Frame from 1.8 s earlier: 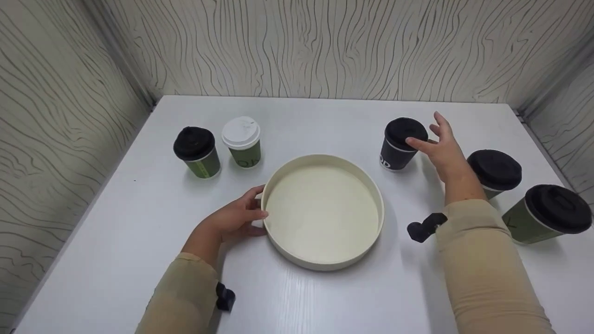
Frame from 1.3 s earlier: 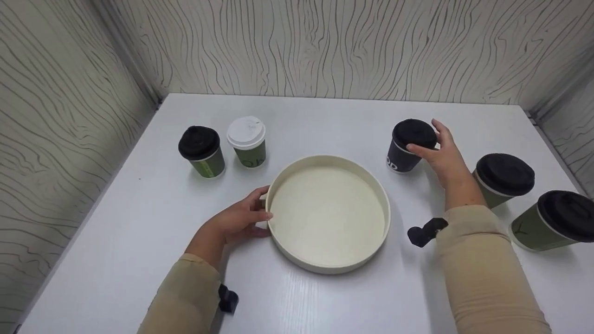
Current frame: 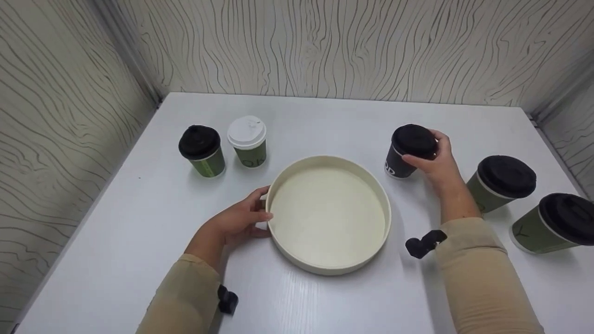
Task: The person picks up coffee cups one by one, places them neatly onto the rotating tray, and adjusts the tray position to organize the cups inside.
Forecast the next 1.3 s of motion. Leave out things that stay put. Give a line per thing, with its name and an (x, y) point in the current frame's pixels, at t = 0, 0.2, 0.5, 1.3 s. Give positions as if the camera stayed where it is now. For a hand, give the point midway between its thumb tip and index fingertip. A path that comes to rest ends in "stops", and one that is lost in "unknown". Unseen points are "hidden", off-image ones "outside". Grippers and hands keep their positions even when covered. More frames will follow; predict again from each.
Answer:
right hand: (423, 151) (422, 151) (420, 153) (423, 163)

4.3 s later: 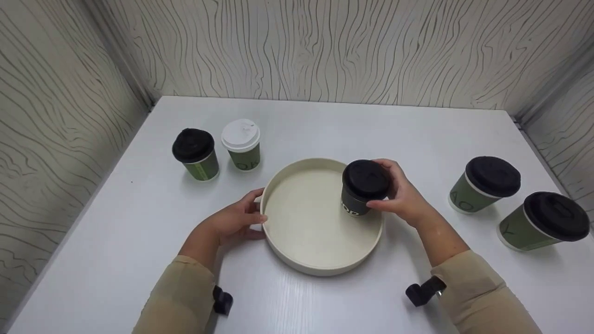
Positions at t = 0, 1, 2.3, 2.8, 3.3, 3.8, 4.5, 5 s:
dark gray coffee cup with black lid: (364, 186) (363, 187) (362, 186) (362, 186) (362, 186) (361, 186) (356, 180) (354, 178)
right hand: (377, 191) (381, 187) (427, 176) (461, 170) (478, 167) (489, 168) (530, 168) (565, 175)

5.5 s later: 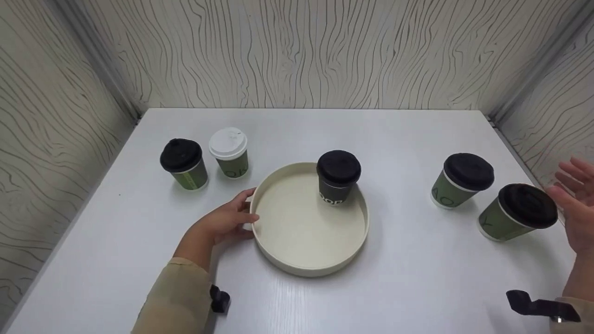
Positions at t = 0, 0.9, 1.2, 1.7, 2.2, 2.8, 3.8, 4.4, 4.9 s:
green coffee cup with black lid: (517, 212) (517, 212) (517, 212) (518, 213) (517, 213) (527, 212) hidden hidden (504, 150)
right hand: (559, 181) (553, 207) (544, 212) (539, 218) (541, 219) (550, 219) unknown

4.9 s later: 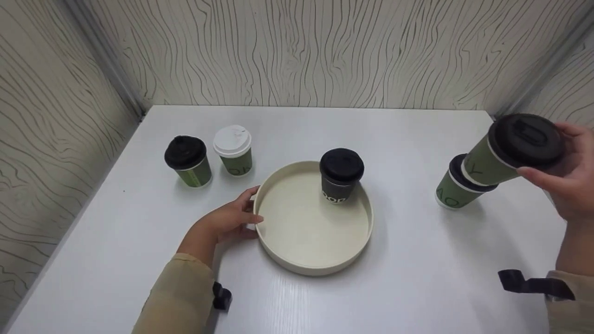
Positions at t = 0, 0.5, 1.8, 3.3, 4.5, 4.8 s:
green coffee cup with black lid: (512, 150) (465, 158) (395, 180) (366, 193) (360, 201) (358, 202)
right hand: (537, 157) (488, 164) (414, 184) (383, 198) (375, 205) (374, 206)

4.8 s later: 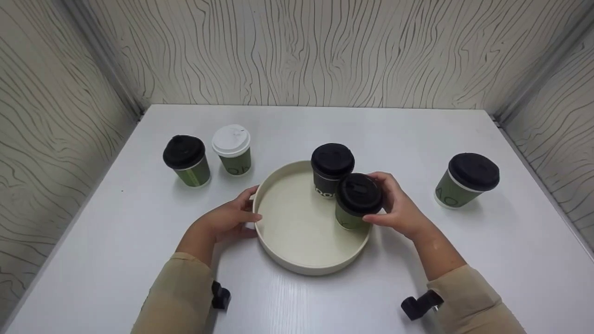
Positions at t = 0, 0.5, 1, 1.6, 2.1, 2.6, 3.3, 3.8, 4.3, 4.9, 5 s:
dark gray coffee cup with black lid: (331, 169) (331, 169) (331, 169) (331, 169) (331, 169) (331, 169) (321, 167) (320, 166) stops
green coffee cup with black lid: (357, 201) (357, 201) (357, 201) (357, 201) (357, 201) (357, 201) (355, 193) (355, 192) stops
right hand: (373, 205) (372, 204) (373, 205) (379, 201) (400, 187) (421, 178) (448, 168) (475, 162) (502, 162) (520, 161) (522, 162)

